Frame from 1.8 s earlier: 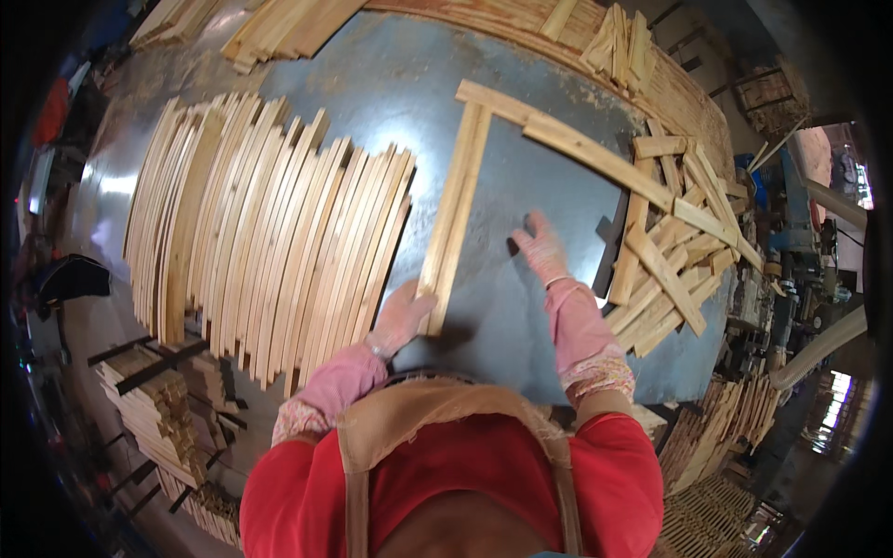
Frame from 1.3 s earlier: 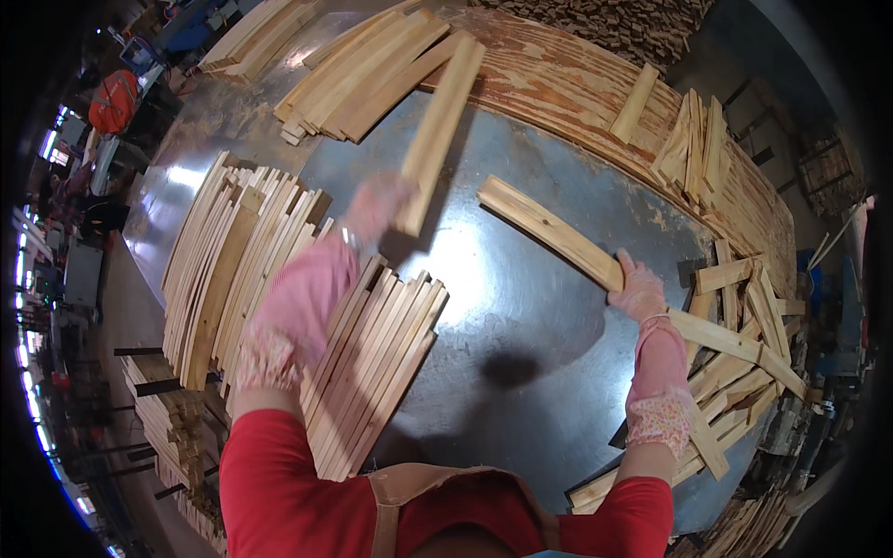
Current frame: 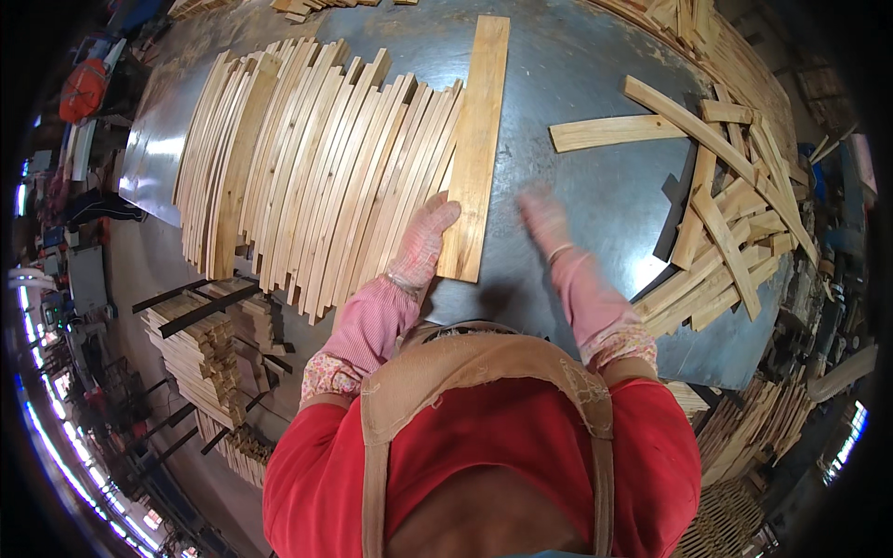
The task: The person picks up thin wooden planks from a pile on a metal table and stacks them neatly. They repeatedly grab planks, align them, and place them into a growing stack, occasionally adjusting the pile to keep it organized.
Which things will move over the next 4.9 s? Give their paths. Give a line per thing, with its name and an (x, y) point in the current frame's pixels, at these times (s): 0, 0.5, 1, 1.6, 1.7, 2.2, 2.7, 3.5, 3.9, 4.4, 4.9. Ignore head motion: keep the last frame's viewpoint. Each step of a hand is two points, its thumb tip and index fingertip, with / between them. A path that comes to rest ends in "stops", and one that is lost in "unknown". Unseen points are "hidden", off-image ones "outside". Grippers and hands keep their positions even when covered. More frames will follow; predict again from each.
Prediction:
wooden plank: (476, 146) (493, 169) (477, 199) (477, 199) (477, 199) (477, 199) hidden hidden hidden hidden hidden
wooden plank: (621, 131) (631, 117) (573, 119) (568, 200) (571, 199) (594, 249) (493, 267) (521, 201) (453, 84) (425, 55) (364, 97)
wooden plank: (698, 128) (698, 128) (585, 57) (603, 210) (587, 192) (592, 234) (512, 228) (494, 155) hidden hidden hidden
wooden plank: hidden hidden hidden hidden hidden hidden hidden hidden (540, 52) (519, 27) (584, 104)
left hand: (459, 204)/(465, 196) (445, 272)/(433, 243) (436, 314)/(405, 281) (563, 267)/(557, 243) (570, 270)/(569, 242) (557, 259)/(552, 252) (458, 296)/(448, 280) (477, 227)/(469, 198) (417, 187)/(373, 162) (425, 136)/(423, 128) (408, 165)/(409, 144)
right hand: (524, 201)/(526, 193) (615, 134)/(625, 136) (630, 108)/(640, 91) (599, 258)/(620, 228) (592, 263)/(619, 224) (580, 234)/(567, 225) (488, 252)/(501, 237) (542, 231)/(532, 215) (646, 122)/(653, 87) (545, 53)/(548, 20) (603, 135)/(614, 101)

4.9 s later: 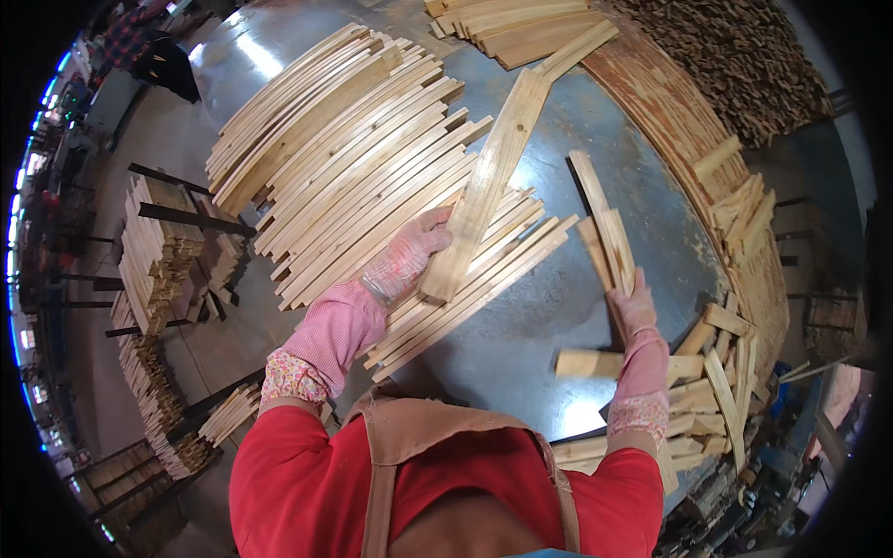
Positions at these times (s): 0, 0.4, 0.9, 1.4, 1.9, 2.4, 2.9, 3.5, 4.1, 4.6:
wooden plank: (484, 186) (480, 218) (308, 129) hidden hidden hidden hidden hidden hidden hidden
wooden plank: (614, 258) (576, 326) (480, 305) (503, 294) hidden hidden hidden hidden hidden hidden
wooden plank: hidden (621, 396) (621, 396) (648, 377) (551, 346) (471, 312) (511, 284) hidden hidden hidden
wooden plank: (597, 258) (597, 258) (597, 258) (597, 258) (597, 258) (597, 258) (613, 258) (496, 307) (499, 317) hidden
wooden plank: hidden hidden hidden hidden hidden hidden (326, 132) (311, 125) (328, 115) (386, 101)
left hand: (454, 237)/(464, 217) (437, 269)/(454, 246) (264, 162)/(254, 139) (455, 351)/(466, 319) (454, 354)/(468, 332) (316, 178)/(301, 150) (467, 323)/(484, 299) (281, 166)/(280, 150) (281, 168)/(277, 162) (359, 160)/(366, 143)
right hand: (614, 293)/(640, 270) (551, 351)/(547, 342) (420, 346)/(444, 341) (610, 392)/(637, 381) (536, 357)/(557, 338) (443, 356)/(478, 317) (612, 287)/(634, 270) (506, 289)/(537, 276) (622, 274)/(646, 255) (614, 282)/(637, 262)

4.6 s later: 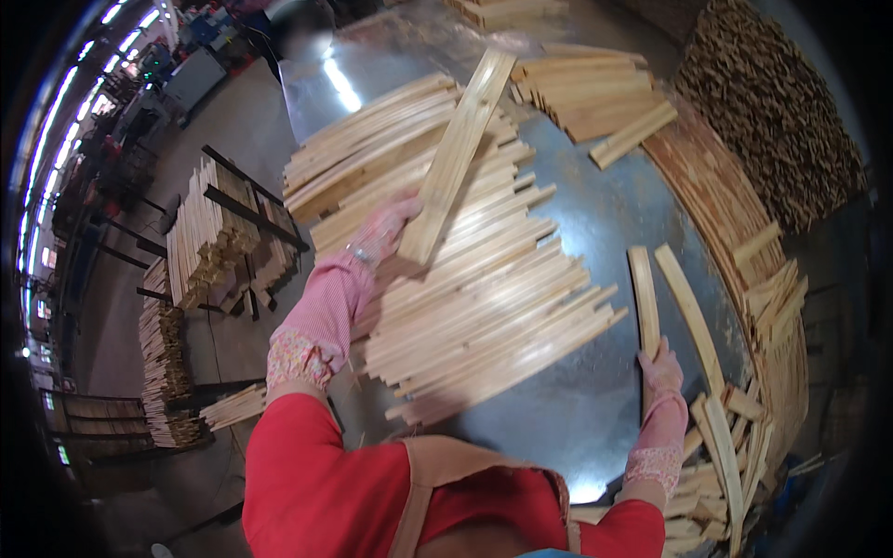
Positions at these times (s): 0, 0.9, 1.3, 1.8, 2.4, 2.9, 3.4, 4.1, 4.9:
wooden plank: (458, 156) (629, 304) (759, 275) stops
wooden plank: (646, 314) (548, 341) (555, 337) (555, 337) (555, 337) hidden hidden hidden hidden
wooden plank: hidden (691, 353) (665, 301) (649, 313) (563, 403) (538, 357) hidden hidden hidden
wooden plank: hidden (696, 389) (696, 389) (644, 370) (583, 434) (559, 365) (557, 361) hidden hidden
wooden plank: hidden hidden hidden (702, 425) (702, 425) (642, 422) (575, 413) (563, 366) (547, 360)
wooden plank: hidden hidden hidden hidden hidden (664, 458) (664, 458) (588, 434) (554, 377)
left hand: (426, 206)/(434, 192) (540, 388)/(543, 356) (499, 407)/(519, 380) (499, 398)/(521, 380) (512, 439)/(510, 421) (467, 420)/(477, 393) (557, 459)/(555, 446) (520, 402)/(516, 372) (362, 219)/(355, 185)
right hand: (641, 357)/(665, 339) (592, 371)/(588, 364) (689, 353)/(717, 338) (628, 383)/(646, 370) (548, 442)/(565, 432) (587, 429)/(602, 425) (607, 449)/(633, 446) (555, 464)/(578, 447) (498, 406)/(540, 394)

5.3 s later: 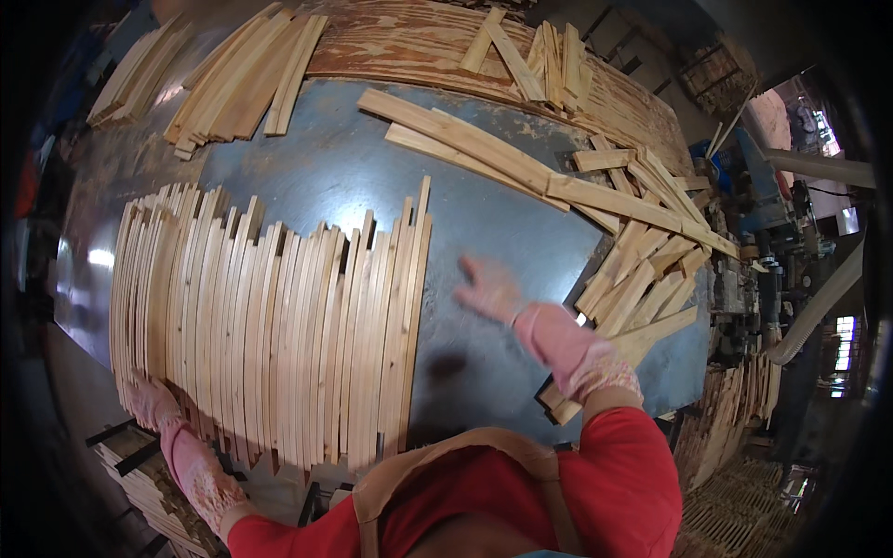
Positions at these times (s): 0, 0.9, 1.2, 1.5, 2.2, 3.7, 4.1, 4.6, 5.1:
wooden plank: hidden (507, 278) (454, 289) (431, 295) (433, 317) hidden hidden hidden hidden
wooden plank: hidden (423, 116) (423, 116) (407, 96) (466, 136) (458, 301) (446, 293) (431, 352) hidden
wooden plank: (474, 162) (474, 162) (474, 162) (474, 162) (474, 162) (547, 251) (481, 328) (504, 361) (437, 359)
left hand: (151, 380)/(132, 369) (533, 327)/(530, 300) (467, 332)/(453, 328) (440, 371)/(426, 348) (434, 400)/(419, 384) (473, 399)/(452, 362) (463, 403)/(444, 365) (455, 417)/(448, 401) (233, 447)/(215, 453)
right hand: (461, 289)/(467, 264) (518, 287)/(514, 306) (471, 194)/(473, 194) (426, 160)/(432, 137) (519, 202)/(518, 159) (547, 227)/(535, 234) (461, 324)/(464, 305) (489, 320)/(483, 309) (437, 340)/(440, 313)

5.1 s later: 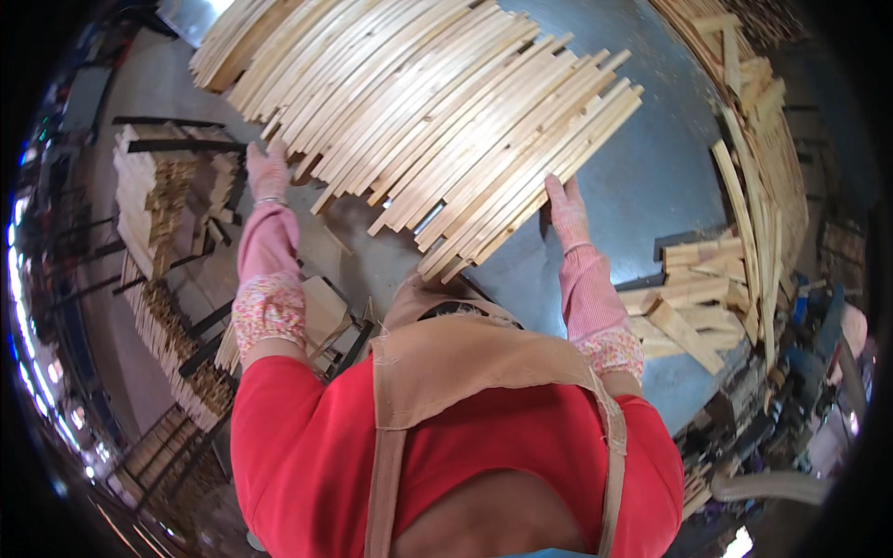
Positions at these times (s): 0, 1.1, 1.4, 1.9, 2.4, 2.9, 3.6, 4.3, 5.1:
wooden plank: hidden (473, 80) outside outside outside hidden hidden hidden hidden
wooden plank: hidden (578, 178) (549, 180) (563, 179) (563, 179) hidden hidden hidden hidden
bundle of wooden planks: hidden hidden hidden hidden (517, 162) (514, 163) (554, 166) (742, 86) (550, 188)
left hand: (277, 144)/(251, 143) (428, 157)/(420, 130) (277, 67)/(269, 49) (269, 61)/(264, 48) (248, 66)/(236, 44) (352, 204)/(341, 194) (504, 154)/(494, 129) (609, 51)/outside (468, 189)/(481, 161)
right hand: (550, 177)/(563, 165) (568, 190)/(575, 180) (551, 183)/(566, 175) (562, 188)/(574, 191) (566, 184)/(572, 193) (570, 185)/(582, 185) (603, 174)/(612, 166) (718, 163)/(746, 150) (564, 272)/(586, 258)

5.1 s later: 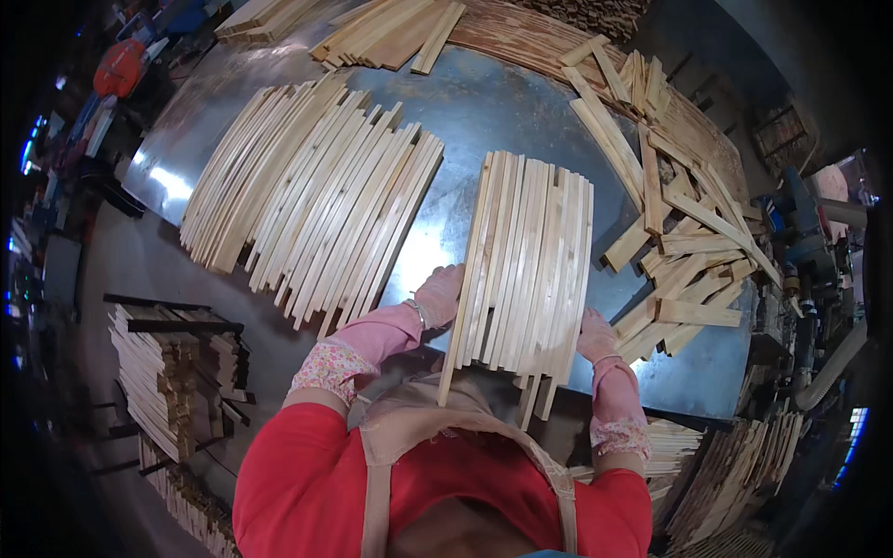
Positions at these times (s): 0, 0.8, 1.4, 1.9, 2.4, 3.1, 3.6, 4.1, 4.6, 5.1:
bundle of wooden planks: (525, 265) (508, 233) stops
bundle of wooden planks: (349, 209) (326, 207) (355, 212) (370, 26) (345, 199) (339, 211) (344, 215) (359, 217) (320, 197) (242, 161)
left hand: (463, 299)/(462, 272) (272, 275)/(263, 277) (326, 197)/(327, 184) (294, 41)/(304, 16) (292, 194)/(297, 174) (305, 245)/(298, 224) (338, 289)/(334, 253) (350, 269)/(341, 232) (279, 217)/(268, 190) (203, 182)/(207, 163)
right hand: (570, 324)/(580, 303) (411, 239)/(438, 233) (421, 222)/(453, 216) (458, 78)/(491, 58) (428, 230)/(438, 214) (416, 239)/(423, 223) (424, 234)/(432, 229) (428, 238)/(445, 232) (368, 247)/(397, 234) (273, 218)/(316, 197)

